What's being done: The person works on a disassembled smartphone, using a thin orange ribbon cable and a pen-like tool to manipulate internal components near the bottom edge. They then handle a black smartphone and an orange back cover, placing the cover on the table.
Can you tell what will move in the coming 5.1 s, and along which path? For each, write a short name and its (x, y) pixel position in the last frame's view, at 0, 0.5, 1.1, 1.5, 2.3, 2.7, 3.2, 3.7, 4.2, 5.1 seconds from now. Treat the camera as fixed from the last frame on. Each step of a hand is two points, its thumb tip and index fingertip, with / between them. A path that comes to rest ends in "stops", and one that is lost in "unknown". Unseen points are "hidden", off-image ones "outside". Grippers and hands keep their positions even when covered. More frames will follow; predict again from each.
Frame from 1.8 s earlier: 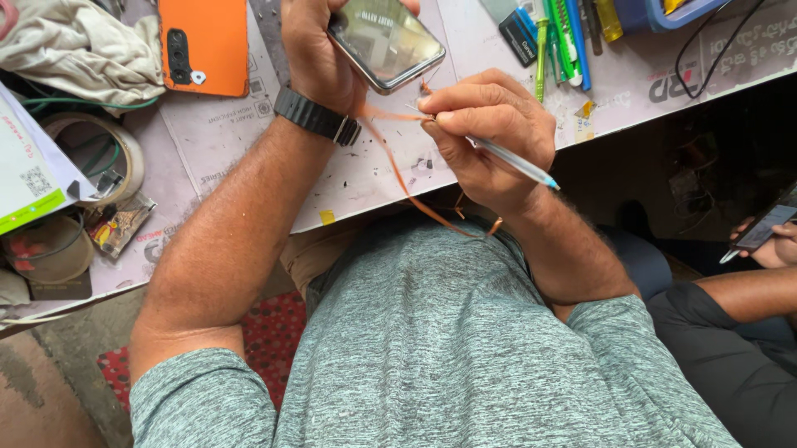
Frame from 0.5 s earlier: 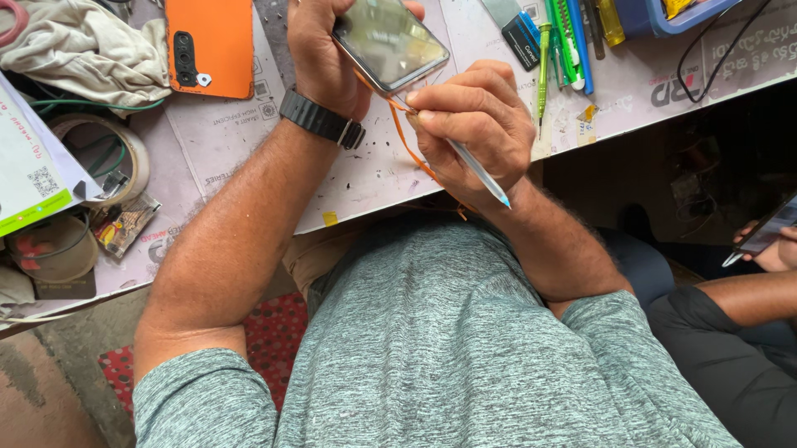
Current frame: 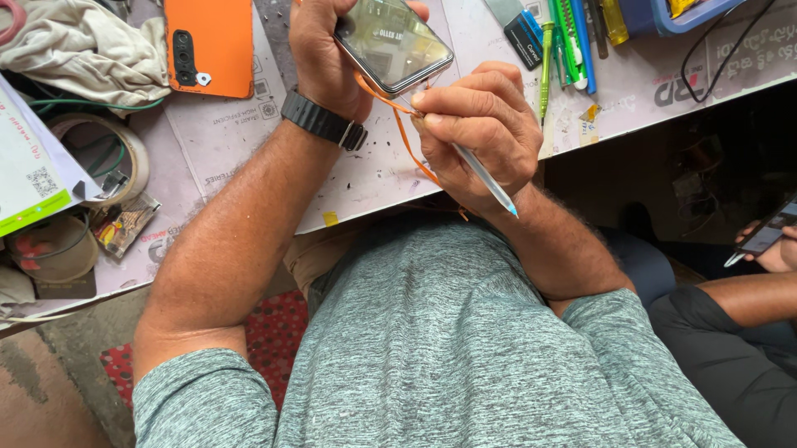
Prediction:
black smartphone: (376, 27) (377, 29) outside outside outside outside outside outside outside outside
pen with orange ribbon tied on: (473, 163) (480, 156) (476, 140) (473, 149) (481, 137) (501, 157) (513, 113) outside (601, 3) (428, 82)
right hand: (409, 117)/(432, 123) (413, 115)/(435, 112) (422, 96)/(441, 84) (417, 89)/(427, 72) (448, 165)/(449, 74) (504, 122)/(487, 77) (528, 101)/(521, 81) outside outside (415, 90)/(425, 82)

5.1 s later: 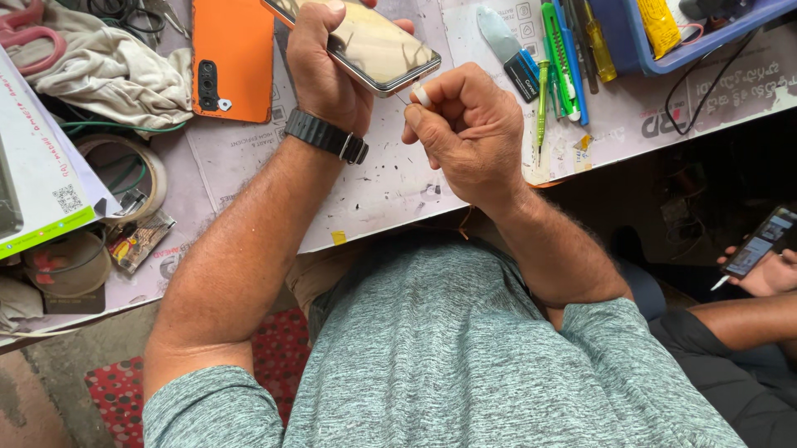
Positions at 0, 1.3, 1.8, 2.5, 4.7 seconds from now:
black smartphone: (354, 31) (339, 18) (346, 28) (349, 44) (363, 58)
pen with orange ribbon tied on: (426, 105) (432, 114) (434, 114) (424, 129) (434, 159)
left hand: (332, 9)/outside (342, 17)/outside (347, 22)/outside (347, 34)/(353, 5) (350, 33)/(353, 40)
right hand: (414, 111)/(424, 105) (426, 128)/(430, 114) (417, 113)/(417, 100) (421, 136)/(428, 128) (418, 147)/(416, 133)

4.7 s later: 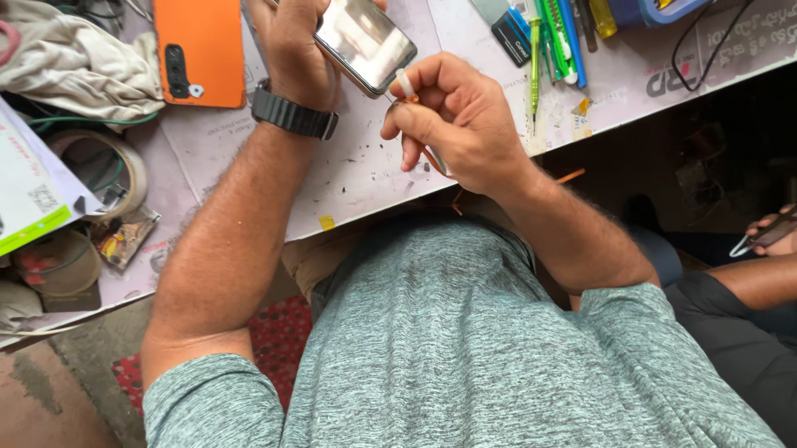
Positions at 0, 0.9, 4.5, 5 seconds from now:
black smartphone: (339, 19) (331, 1) hidden hidden
pen with orange ribbon tied on: (422, 124) (420, 92) (613, 97) (613, 97)
SIM ejector pins on orange string: hidden hidden (446, 123) (403, 137)
right hand: (403, 113)/(401, 97) (413, 101)/(409, 77) (467, 123)/(465, 116) (418, 129)/(421, 113)

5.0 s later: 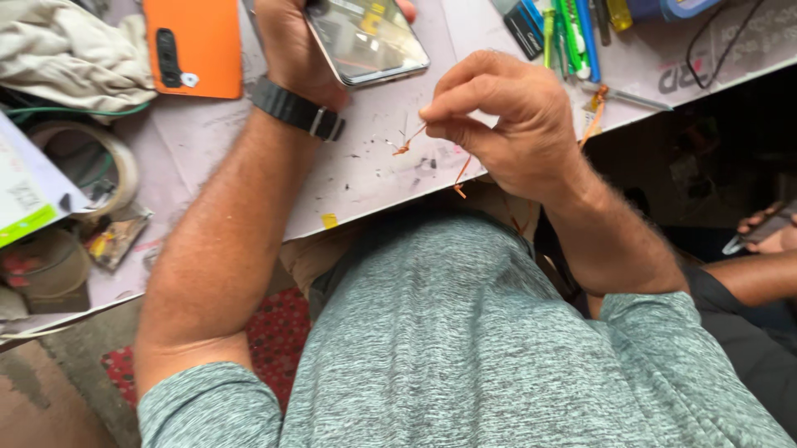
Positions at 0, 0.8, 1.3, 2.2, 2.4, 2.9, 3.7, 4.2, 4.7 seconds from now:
black smartphone: hidden (358, 10) (361, 12) (344, 13) (341, 14) (340, 18) (342, 20) (343, 24) (352, 33)
SIM ejector pins on orange string: (411, 137) (371, 100) (375, 101) (397, 104) (397, 105) (396, 107) (399, 103) (404, 107) (403, 117)
right hand: (427, 128)/(431, 112) (391, 92)/(396, 84) (396, 90)/(401, 82) (414, 103)/(418, 87) (411, 99)/(422, 90) (423, 104)/(412, 94) (434, 112)/(415, 120) (421, 105)/(431, 105) (429, 107)/(430, 122)

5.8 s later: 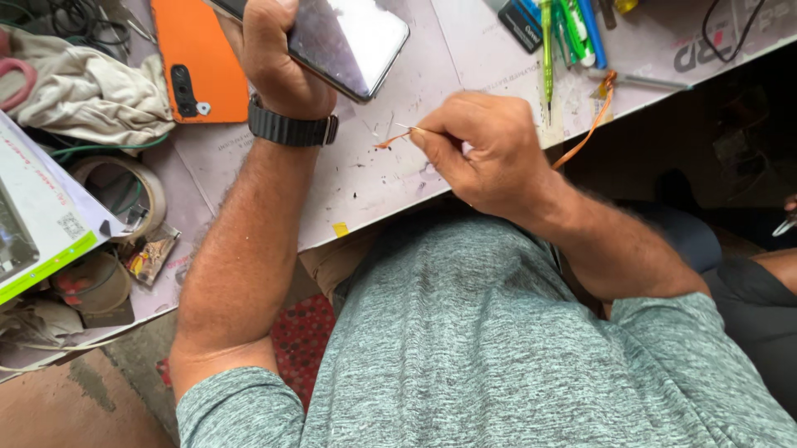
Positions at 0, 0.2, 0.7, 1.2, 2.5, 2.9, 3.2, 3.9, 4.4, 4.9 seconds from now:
black smartphone: (321, 25) (319, 25) (372, 68) (431, 2) (393, 24) (383, 30) (385, 23) (396, 15) (402, 15) (397, 27)
SIM ejector pins on orange string: (397, 134) (464, 96) hidden hidden hidden hidden hidden hidden hidden hidden
small SIM card tray: hidden hidden hidden hidden hidden hidden (285, 87) (270, 107) (199, 175) (160, 90)
left hand: (301, 11)/(301, 28) (276, 2)/(301, 16) (331, 21)/(391, 45) (326, 15)/outside (312, 74)/(293, 46) (306, 72)/(282, 53) (282, 65)/(258, 53) (274, 86)/(247, 69) (247, 154)/(243, 169) (163, 73)/(173, 60)
right hand: (422, 130)/(430, 137) (465, 94)/(473, 85) (409, 17)/(387, 44) outside (395, 28)/outside (385, 28)/(380, 6) (389, 24)/outside (406, 35)/(396, 12) (407, 40)/(404, 9) (398, 49)/(391, 20)

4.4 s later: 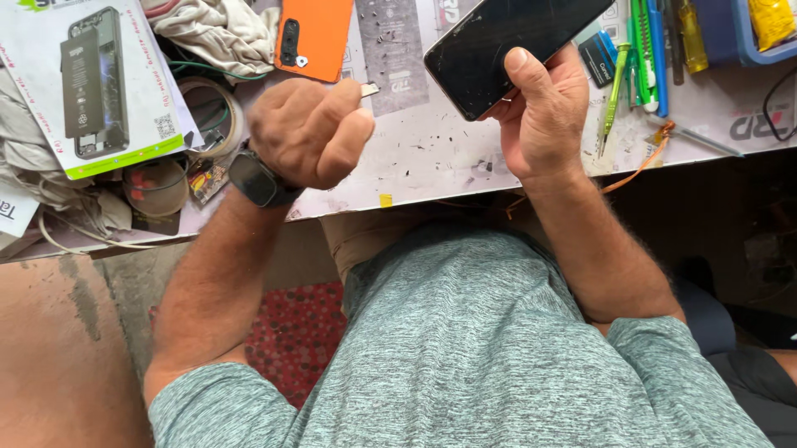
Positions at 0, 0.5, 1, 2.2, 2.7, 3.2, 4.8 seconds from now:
black smartphone: (519, 32) (514, 40) (518, 50) (531, 54) (454, 140) (367, 97) (534, 83)
small SIM card tray: (369, 90) (321, 29) (353, 30) stops
left hand: (354, 109)/(358, 116) (293, 28)/(307, 19) outside (405, 348)/(445, 354) (405, 101)/(437, 84) (363, 87)/(350, 70) (375, 50)/(371, 44)
right hand: (519, 53)/(520, 29) (511, 57)/(508, 34) (510, 79)/(513, 50) (562, 58)/(538, 74) (458, 139)/(471, 123) (609, 91)/(626, 80) (550, 76)/(546, 52)

